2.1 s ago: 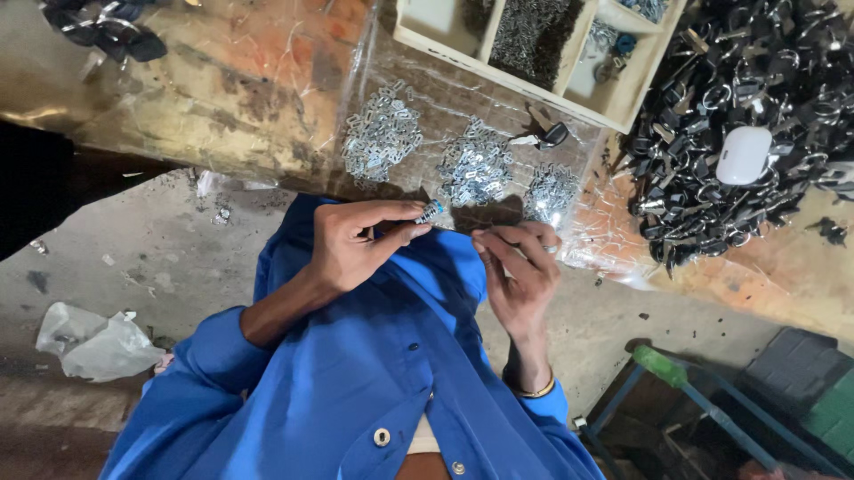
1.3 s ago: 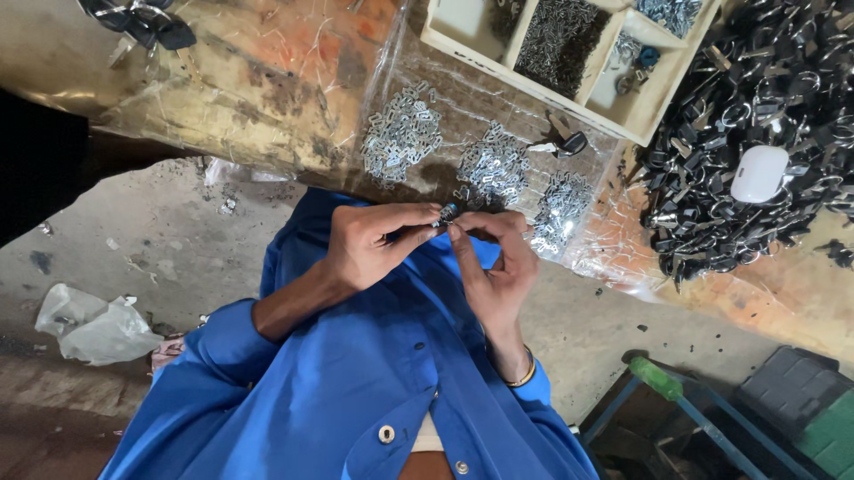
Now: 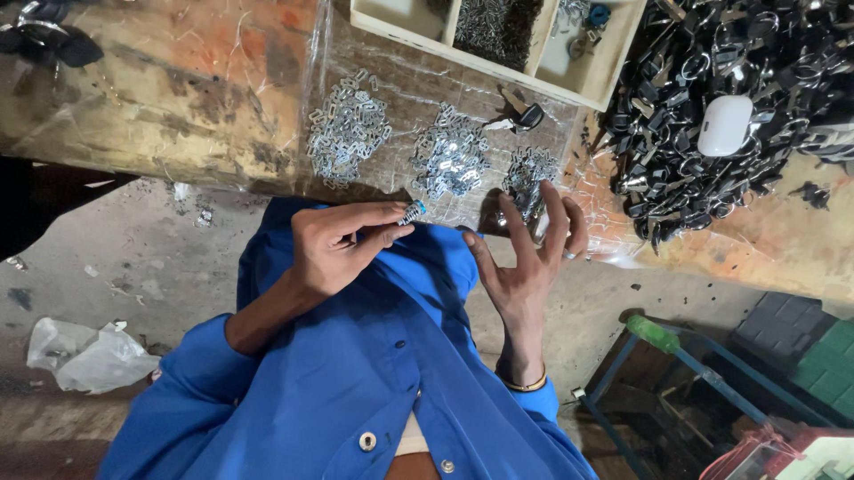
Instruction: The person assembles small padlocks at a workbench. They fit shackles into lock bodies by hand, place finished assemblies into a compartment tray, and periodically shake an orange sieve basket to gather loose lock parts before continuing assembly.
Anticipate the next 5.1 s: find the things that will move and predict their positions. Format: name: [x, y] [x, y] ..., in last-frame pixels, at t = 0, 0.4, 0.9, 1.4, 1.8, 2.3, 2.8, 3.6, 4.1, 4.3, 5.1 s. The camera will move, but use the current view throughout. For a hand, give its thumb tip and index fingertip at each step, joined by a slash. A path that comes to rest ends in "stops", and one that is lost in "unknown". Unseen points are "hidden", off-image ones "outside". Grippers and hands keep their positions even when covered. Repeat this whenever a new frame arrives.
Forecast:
lock cylinder with blue cap: [412, 212] [415, 209] [420, 208] [416, 225] [414, 228] [409, 211] [408, 200] [405, 214] [406, 210] [418, 275] hidden
black-headed keys on a ring: [520, 115] [520, 115] [520, 115] [520, 115] [520, 115] [520, 115] [545, 147] [454, 224] [439, 210] hidden hidden
left hand: [396, 228]/[395, 209] [403, 226]/[398, 205] [401, 227]/[406, 208] [401, 243]/[403, 230] [413, 239]/[412, 218] [404, 217]/[409, 200] [400, 218]/[404, 192] [394, 213]/[347, 207] [404, 226]/[404, 195] [396, 270]/[389, 247] [365, 61]/[357, 43]
right hand: [464, 234]/[502, 203] [451, 247]/[460, 244] [426, 226]/[441, 223] [418, 243]/[437, 210] [476, 165]/[486, 156] [521, 134]/[554, 119] [560, 153]/[566, 149] [452, 225]/[457, 211] [426, 220]/[433, 197] [456, 282]/[455, 276] [605, 163]/[630, 135]

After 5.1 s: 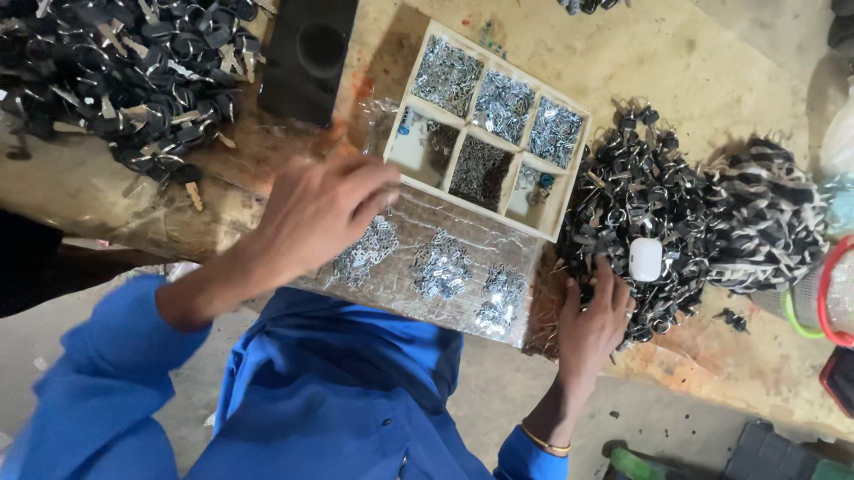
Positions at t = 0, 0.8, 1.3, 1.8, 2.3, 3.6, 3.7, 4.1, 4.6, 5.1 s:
lock cylinder with blue cap: [406, 124] [433, 140] [489, 147] [488, 146] [488, 144] [480, 152] [480, 152] [479, 154] [475, 156] [483, 148]
black-headed keys on a ring: hidden [595, 298] [511, 243] [502, 238] stops
left hand: [392, 197]/[388, 185] [414, 145]/[406, 137] [486, 160]/[495, 146] [477, 158]/[488, 136] [476, 159]/[484, 135] [473, 166]/[477, 147] stops
right hand: [572, 284]/[589, 263] [585, 281]/[584, 299] [510, 249]/[518, 231] [490, 183]/[494, 174] [493, 173]/[501, 165] [489, 160]/[490, 148] [490, 159]/[489, 146] [491, 156]/[492, 145] [483, 166]/[486, 147] [485, 170]/[495, 160]

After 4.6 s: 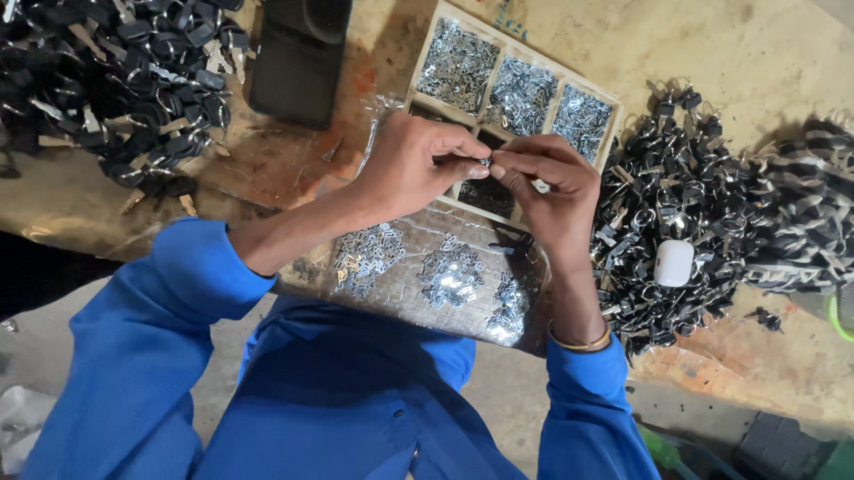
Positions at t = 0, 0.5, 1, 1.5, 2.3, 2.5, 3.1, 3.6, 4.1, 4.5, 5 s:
right hand: [496, 170]/[499, 151] [498, 171]/[509, 161] [511, 162]/[518, 148] [502, 165]/[501, 150] [506, 162]/[513, 147] [488, 178]/[499, 170] [504, 159]/[507, 146] [502, 166]/[508, 153] [501, 169]/[508, 157] [497, 171]/[504, 160] [518, 164]/[521, 154]

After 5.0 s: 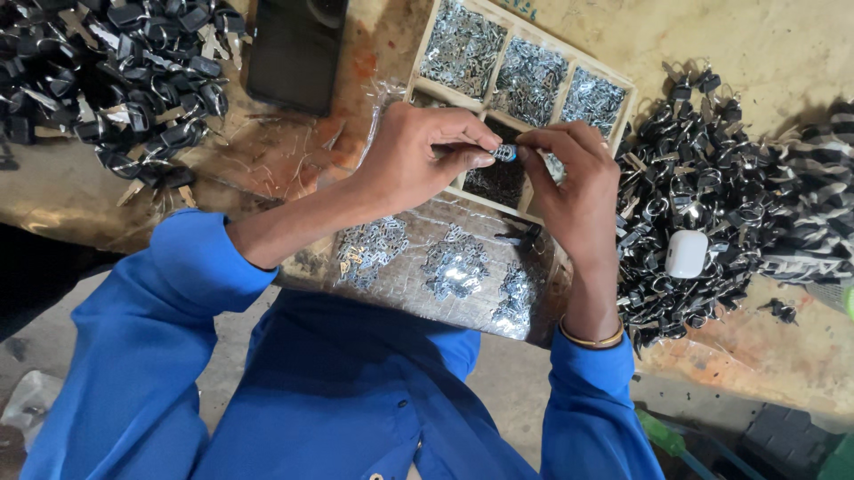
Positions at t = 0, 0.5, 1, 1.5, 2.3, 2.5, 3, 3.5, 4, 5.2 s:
lock cylinder with blue cap: [503, 153] [499, 151] [493, 155] [494, 155] [497, 148] [496, 149] [493, 150] [496, 151] [500, 148] [363, 292]
left hand: [486, 160]/[495, 144] [486, 160]/[493, 142] [481, 162]/[488, 149] [481, 159]/[489, 148] [477, 152]/[484, 138] [475, 152]/[482, 138] [471, 156]/[480, 140] [476, 157]/[486, 142] [477, 152]/[487, 140] [350, 305]/[351, 283]
right hand: [527, 151]/[530, 140] [514, 154]/[518, 142] [506, 158]/[510, 146] [510, 155]/[513, 146] [497, 164]/[507, 149] [509, 152]/[518, 143] [514, 140]/[527, 141] [515, 154]/[511, 143] [525, 158]/[517, 132] [382, 314]/[406, 261]

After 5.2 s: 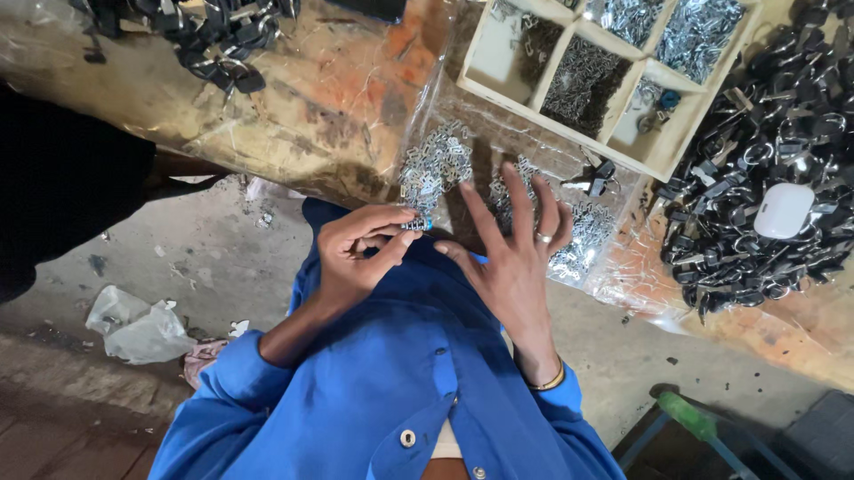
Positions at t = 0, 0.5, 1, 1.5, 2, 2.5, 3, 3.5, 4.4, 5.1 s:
lock cylinder with blue cap: [418, 224] [426, 236] [463, 245] [472, 247] [470, 250] [471, 245] [477, 244] [484, 261] [474, 243] [461, 239]
left hand: [404, 235]/[407, 213] [416, 249]/[415, 230] [451, 261]/[453, 238] [456, 264]/[465, 247] [454, 265]/[458, 245] [459, 261]/[461, 241] [459, 261]/[465, 240] [469, 277]/[474, 262] [462, 258]/[464, 238] [448, 253]/[451, 231]
right hand: [436, 247]/[466, 194] [448, 256]/[474, 209] [495, 257]/[497, 244] [476, 264]/[493, 246] [511, 277]/[530, 266] [503, 263]/[508, 255] [483, 256]/[508, 241] [500, 268]/[512, 258] [496, 261]/[501, 255] [474, 251]/[487, 233]

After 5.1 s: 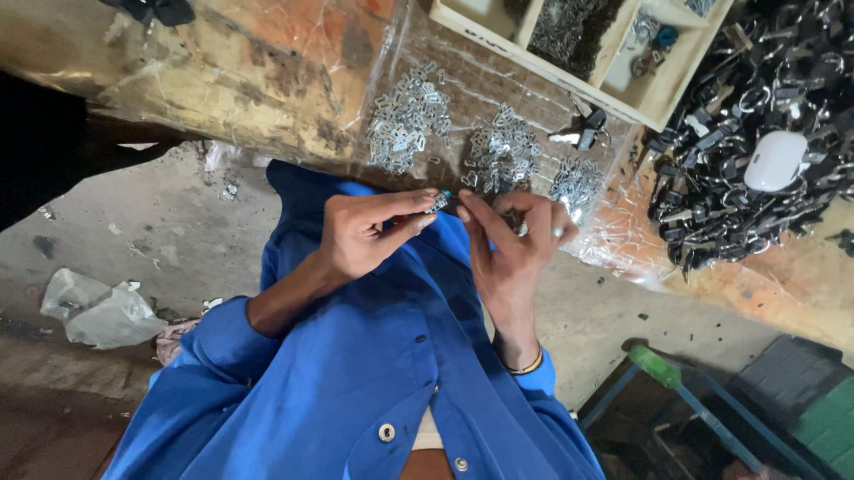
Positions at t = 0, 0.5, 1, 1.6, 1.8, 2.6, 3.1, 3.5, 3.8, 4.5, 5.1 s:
lock cylinder with blue cap: [439, 203] [449, 203] [452, 216] [447, 205] [452, 207] [465, 227] [459, 236] [448, 216] [445, 212] [449, 208] [457, 208]
left hand: [426, 219]/[428, 194] [435, 224]/[438, 202] [437, 234]/[442, 220] [436, 223]/[439, 200] [432, 225]/[439, 204] [447, 243]/[453, 223] [445, 248]/[450, 228] [432, 232]/[436, 212] [431, 230]/[434, 210] [435, 224]/[440, 203] [435, 227]/[444, 204]
right hand: [454, 215]/[467, 194] [474, 222]/[481, 220] [462, 230]/[471, 213] [465, 227]/[467, 215] [453, 225]/[468, 208] [466, 245]/[485, 236] [510, 243]/[532, 224] [500, 242]/[520, 221] [501, 242]/[529, 226] [500, 240]/[513, 228] [458, 228]/[474, 212]

